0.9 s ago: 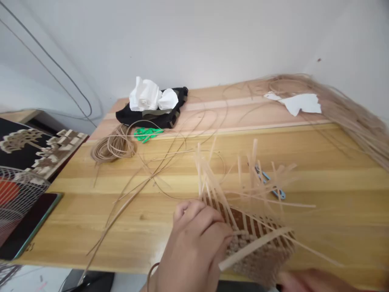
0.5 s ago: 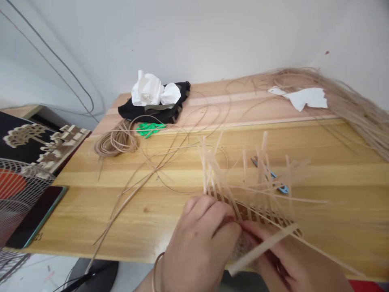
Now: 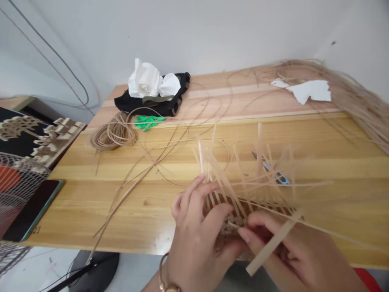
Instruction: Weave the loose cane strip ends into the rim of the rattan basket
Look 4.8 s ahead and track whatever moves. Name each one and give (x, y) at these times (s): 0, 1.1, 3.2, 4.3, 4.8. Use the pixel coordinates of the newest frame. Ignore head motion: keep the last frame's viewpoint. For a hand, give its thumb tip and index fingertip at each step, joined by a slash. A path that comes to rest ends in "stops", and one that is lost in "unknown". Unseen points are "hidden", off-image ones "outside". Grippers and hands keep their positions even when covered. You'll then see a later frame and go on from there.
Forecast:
woven rattan basket with loose cane ends: (246, 231) (258, 250) (247, 264) (246, 267) (248, 268)
left hand: (236, 230)/(234, 213) (260, 241)/(251, 231) (258, 273)/(261, 267) (261, 270)/(255, 263) (253, 262)/(255, 263)
right hand: (245, 234)/(248, 245) (275, 260)/(279, 275) (270, 258)/(293, 261) (258, 249)/(266, 260) (269, 254)/(269, 265)

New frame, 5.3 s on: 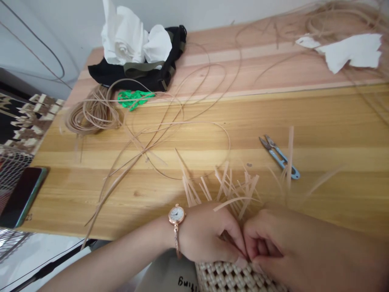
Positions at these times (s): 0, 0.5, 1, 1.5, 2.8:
woven rattan basket with loose cane ends: (240, 271) (238, 268) (234, 267) (235, 269) (233, 193)
left hand: (249, 272)/(249, 268) (243, 264)/(249, 263) (240, 263)/(245, 261) (234, 273)/(247, 260) (212, 218)/(226, 189)
right hand: (263, 257)/(262, 270) (267, 261)/(257, 266) (266, 264)/(256, 268) (264, 265)/(256, 269) (215, 214)/(239, 190)

